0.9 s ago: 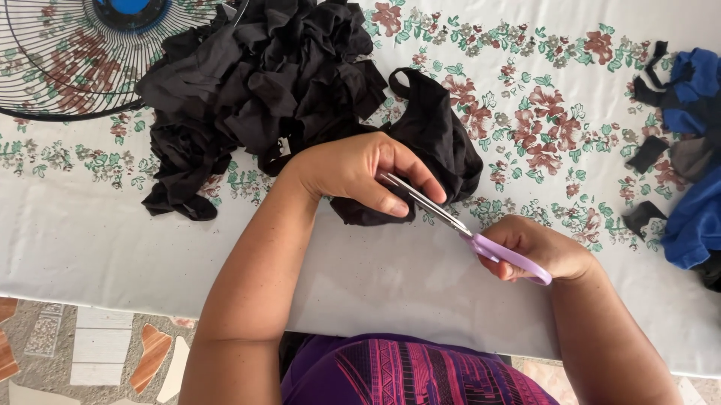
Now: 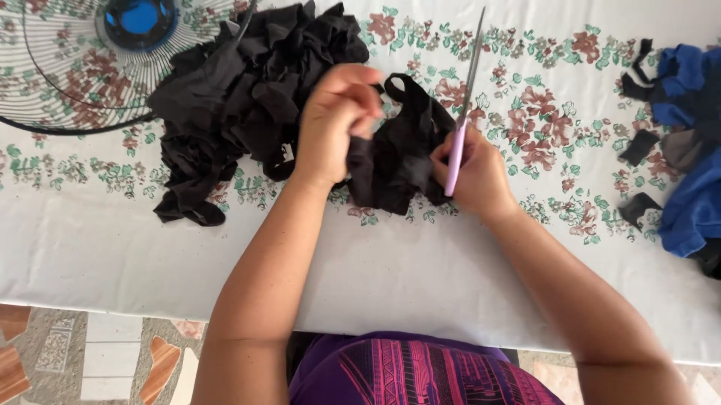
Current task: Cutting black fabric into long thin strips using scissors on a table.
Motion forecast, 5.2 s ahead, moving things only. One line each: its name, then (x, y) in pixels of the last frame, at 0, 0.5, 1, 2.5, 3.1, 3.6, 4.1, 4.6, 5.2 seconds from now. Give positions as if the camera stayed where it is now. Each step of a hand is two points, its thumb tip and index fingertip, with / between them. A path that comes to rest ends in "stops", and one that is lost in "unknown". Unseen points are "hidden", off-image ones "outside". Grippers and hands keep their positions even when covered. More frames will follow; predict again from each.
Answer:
purple-handled scissors: (463, 118) (677, 116) (472, 149) (574, 124) (582, 134) (437, 191) (445, 181) (440, 180) (458, 181)
black fabric remnant with a looped strap: (422, 129) (526, 123) (549, 115) stops
black fabric strip: (370, 174) (399, 172) (404, 147) (458, 144) (472, 145) (402, 112) (418, 113) (411, 115) (407, 129)
left hand: (363, 104)/(376, 82) (392, 175)/(384, 157) (383, 107)/(388, 102) (477, 168)/(466, 167) (464, 155)/(459, 145) (396, 86)/(402, 79) (422, 104)/(426, 102) (403, 87)/(408, 92) (407, 103)/(409, 115)
right hand: (433, 163)/(446, 153) (625, 117)/(659, 101) (441, 202)/(455, 180) (490, 181)/(506, 165) (498, 180)/(509, 167) (457, 235)/(426, 257) (450, 225)/(439, 244) (439, 226)/(441, 243) (465, 227)/(476, 237)

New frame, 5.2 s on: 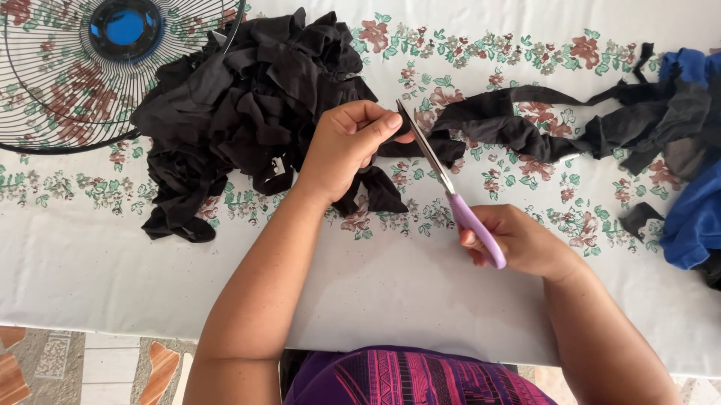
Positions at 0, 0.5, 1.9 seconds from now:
purple-handled scissors: (451, 191) (470, 199) (493, 88)
black fabric strip: (397, 142) (400, 157) (403, 163)
left hand: (395, 117)/(398, 127) (406, 147)/(409, 151) (391, 156)/(395, 130)
right hand: (458, 238)/(469, 248) (486, 238)/(490, 247) (448, 126)/(467, 117)

